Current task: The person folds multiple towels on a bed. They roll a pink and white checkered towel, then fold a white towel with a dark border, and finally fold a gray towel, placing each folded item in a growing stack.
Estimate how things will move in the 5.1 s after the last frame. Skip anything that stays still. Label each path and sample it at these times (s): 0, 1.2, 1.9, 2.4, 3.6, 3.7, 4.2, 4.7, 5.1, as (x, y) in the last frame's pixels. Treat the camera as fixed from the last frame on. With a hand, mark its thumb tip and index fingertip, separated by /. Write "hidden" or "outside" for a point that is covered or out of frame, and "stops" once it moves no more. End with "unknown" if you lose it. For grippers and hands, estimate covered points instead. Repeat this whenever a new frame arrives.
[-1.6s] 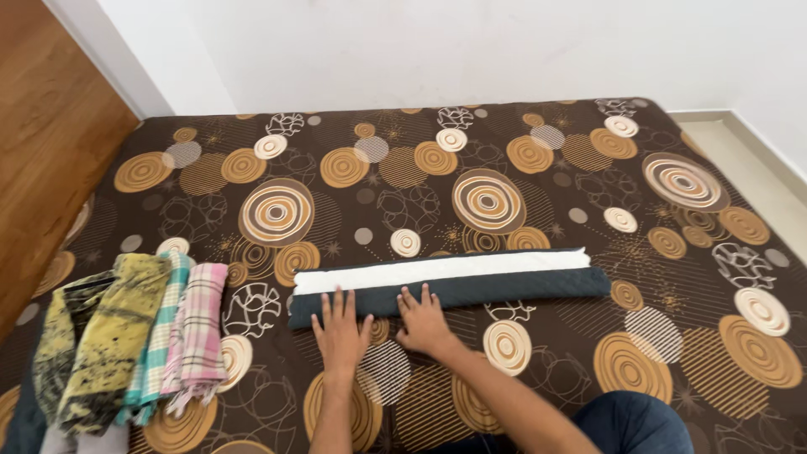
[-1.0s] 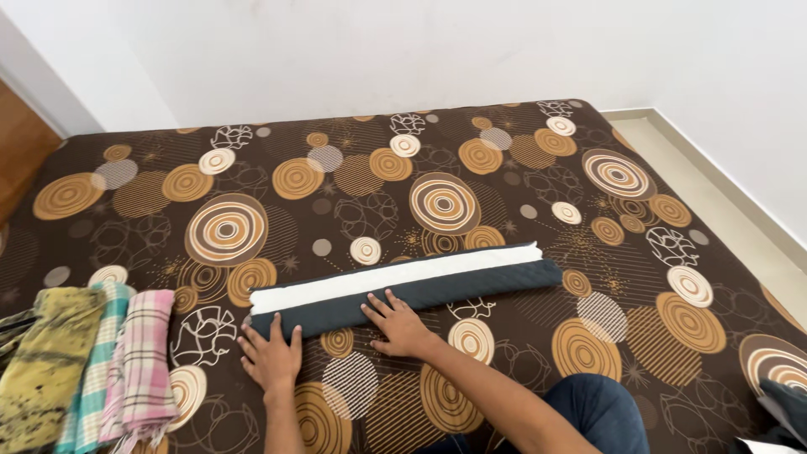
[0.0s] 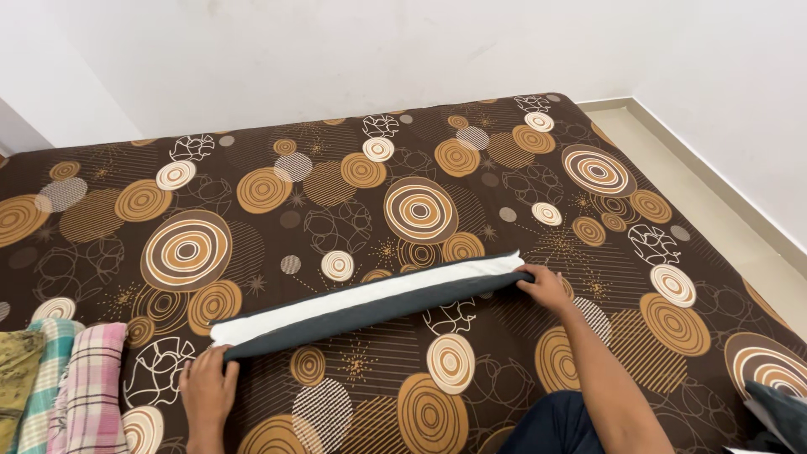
white towel with dark teal border: (376, 306) (368, 288) (371, 293) (371, 296) (376, 331) (383, 327) (388, 320) (415, 312) (415, 312)
left hand: (234, 361)/(225, 347) (322, 318)/(324, 287) (319, 319)/(335, 291) (238, 354)/(248, 319) (225, 353)/(209, 359) (228, 352)/(213, 358) (244, 351)/(223, 345) (328, 343)/(328, 315) (327, 330)/(311, 309)
right hand: (517, 284)/(514, 273) (413, 292)/(393, 270) (356, 310)/(345, 288) (388, 305)/(369, 282) (473, 304)/(473, 280) (434, 310)/(428, 275) (290, 335)/(284, 317) (346, 322)/(343, 319) (354, 336)/(360, 339)

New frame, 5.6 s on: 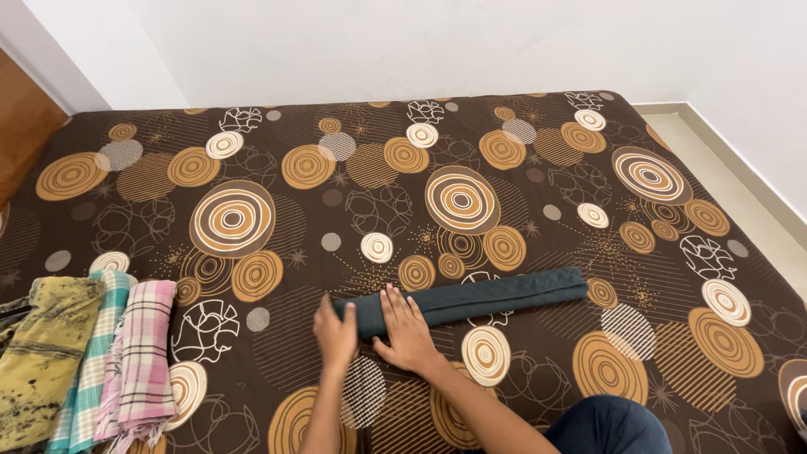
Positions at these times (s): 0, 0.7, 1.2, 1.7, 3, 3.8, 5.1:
white towel with dark teal border: (454, 301) (466, 298) (493, 294) (475, 312) (469, 316) (428, 314) (423, 318)
left hand: (354, 303)/(325, 294) (391, 304)/(352, 280) (447, 307)/(439, 282) (410, 290)/(431, 302) (400, 347)/(379, 328) (325, 335)/(318, 322) (336, 323)/(295, 309)
right hand: (374, 338)/(383, 289) (383, 329)/(397, 281) (472, 300)/(463, 303) (436, 345)/(451, 327) (430, 383)/(429, 350) (490, 315)/(485, 308) (415, 372)/(422, 316)

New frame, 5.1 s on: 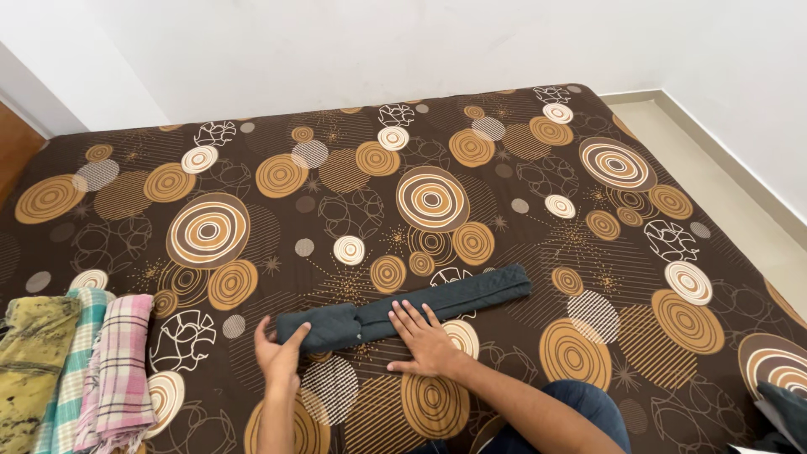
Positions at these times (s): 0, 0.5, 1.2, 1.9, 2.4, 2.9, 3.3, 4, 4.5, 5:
white towel with dark teal border: (393, 313) (444, 293) (360, 325) (442, 295) (450, 293) (449, 295) (446, 298) (410, 331) (415, 315) (407, 321)
left hand: (307, 324)/(268, 314) (394, 288)/(371, 265) (255, 332)/(249, 331) (441, 314)/(429, 273) (394, 323)/(385, 285) (399, 329)/(392, 286) (410, 299)/(391, 285) (357, 354)/(358, 325) (399, 334)/(381, 316) (381, 335)/(356, 321)
right hand: (388, 366)/(394, 311) (395, 361)/(399, 314) (389, 358)/(389, 316) (450, 313)/(449, 303) (498, 274)/(511, 264) (504, 278)/(508, 250) (465, 294)/(460, 274) (448, 335)/(437, 299) (426, 329)/(430, 297) (440, 314)/(446, 290)

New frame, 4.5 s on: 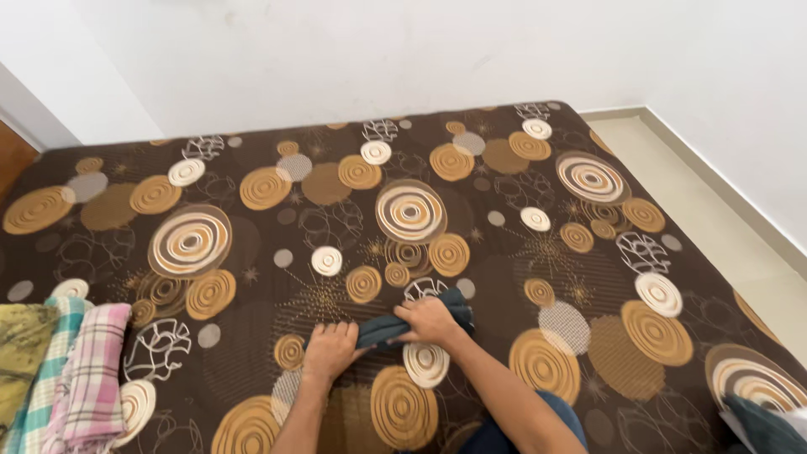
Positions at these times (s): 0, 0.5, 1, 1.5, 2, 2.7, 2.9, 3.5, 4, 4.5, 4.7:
white towel with dark teal border: (386, 329) (377, 335) (368, 346) (369, 337) (365, 338) (361, 339) (364, 339) (365, 334) (376, 327) (371, 340) (368, 338)
left hand: (370, 348)/(352, 330) (350, 349)/(328, 334) (362, 335)/(345, 310) (319, 335)/(306, 341) (319, 336)/(307, 339) (321, 337)/(306, 340) (322, 342)/(297, 339) (324, 380)/(310, 339) (374, 336)/(349, 337) (369, 325)/(344, 321) (378, 347)/(335, 325)
right hand: (395, 343)/(401, 311) (410, 328)/(418, 304) (364, 331)/(366, 309) (412, 305)/(410, 301) (385, 306)/(398, 296) (358, 317)/(363, 313) (361, 335)/(369, 312) (403, 328)/(401, 299) (379, 330)/(399, 306) (382, 346)/(397, 306) (381, 338)/(396, 309)

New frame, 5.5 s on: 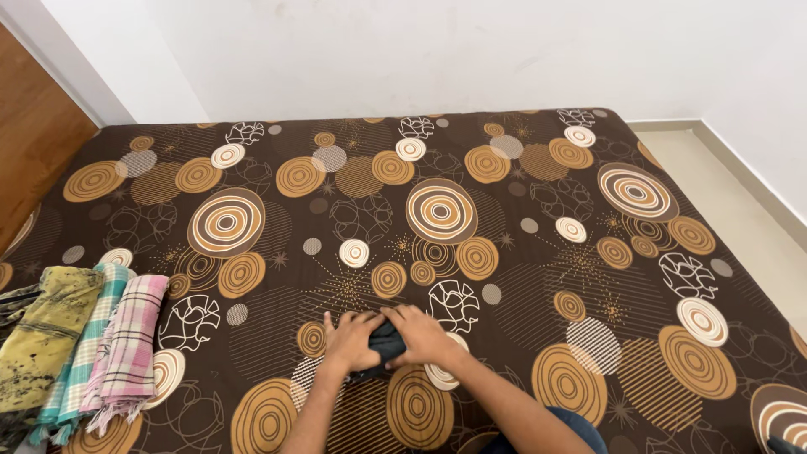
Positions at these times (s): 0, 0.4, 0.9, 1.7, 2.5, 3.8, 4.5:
white towel with dark teal border: (383, 343) (387, 345) (376, 327) (374, 345) (376, 344) (273, 299) (77, 328)
left hand: (377, 362)/(377, 317) (377, 338)/(357, 312) (361, 314)/(348, 305) (360, 301)/(353, 312) (382, 323)/(363, 310) (277, 333)/(285, 288) (135, 342)/(111, 313)
right hand: (390, 369)/(387, 306) (397, 355)/(395, 313) (386, 296)/(390, 295) (372, 317)/(378, 312) (387, 318)/(388, 310) (391, 325)/(404, 295) (386, 332)/(396, 309)

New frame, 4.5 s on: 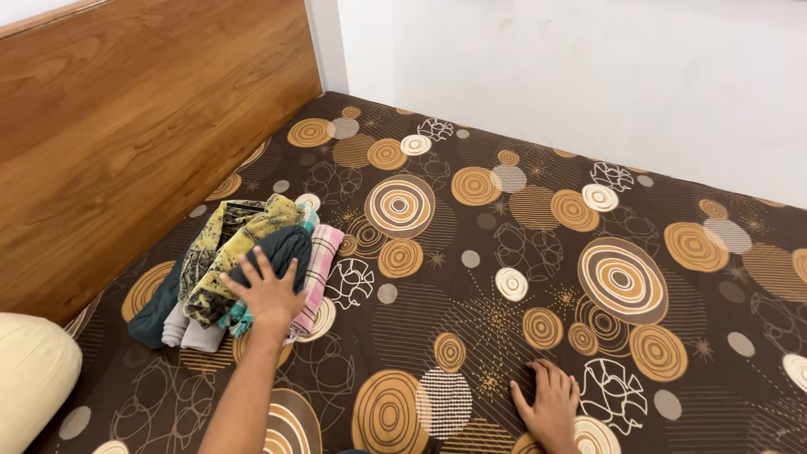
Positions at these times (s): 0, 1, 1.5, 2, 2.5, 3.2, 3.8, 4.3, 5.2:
gray towel: hidden hidden outside outside outside outside outside outside (529, 338)
left hand: (306, 287)/(298, 256) (431, 333)/(424, 301) (460, 357)/(445, 328) (587, 442)/(587, 402) unknown
right hand: (516, 382)/(534, 363) (518, 381)/(534, 362) (516, 388)/(528, 365) outside outside outside outside outside outside

